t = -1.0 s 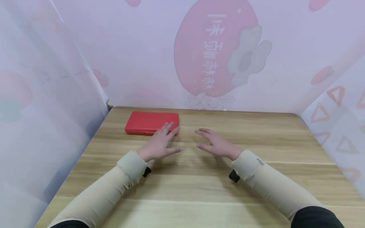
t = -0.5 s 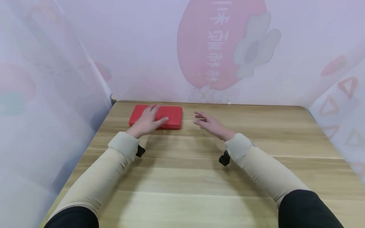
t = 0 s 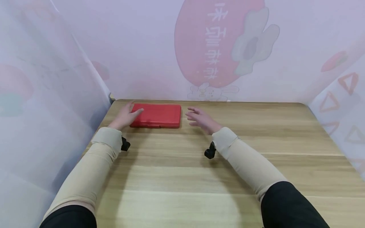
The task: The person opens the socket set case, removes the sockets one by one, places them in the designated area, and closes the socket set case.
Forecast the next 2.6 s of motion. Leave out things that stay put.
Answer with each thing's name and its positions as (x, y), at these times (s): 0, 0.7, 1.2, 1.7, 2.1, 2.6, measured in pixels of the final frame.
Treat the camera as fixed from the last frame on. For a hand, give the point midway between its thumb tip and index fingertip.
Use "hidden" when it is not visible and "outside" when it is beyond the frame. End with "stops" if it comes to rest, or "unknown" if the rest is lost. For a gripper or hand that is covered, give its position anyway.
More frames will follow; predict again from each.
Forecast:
red plastic socket set case: (156, 115) (155, 115) (156, 115) (165, 117) (179, 121) (191, 126)
left hand: (132, 105) (124, 112) (128, 116) (137, 118) (151, 124) (163, 128)
right hand: (181, 111) (174, 116) (173, 119) (182, 120) (197, 124) (211, 129)

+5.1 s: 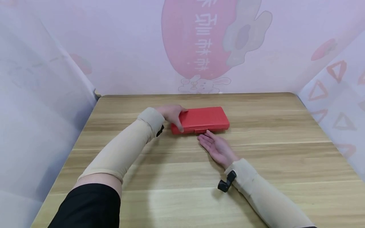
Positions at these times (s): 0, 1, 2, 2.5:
right hand: (200, 131) (197, 130) (215, 126) (219, 122)

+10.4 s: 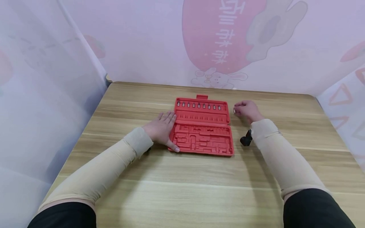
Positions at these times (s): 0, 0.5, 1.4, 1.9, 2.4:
right hand: (227, 107) (225, 107) (226, 109) (226, 108) (217, 101)

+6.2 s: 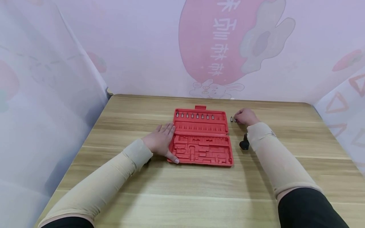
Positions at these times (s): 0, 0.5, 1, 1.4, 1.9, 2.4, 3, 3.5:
right hand: (227, 117) (228, 118) (228, 117) (218, 111) (206, 114) (206, 113) (206, 111) unknown

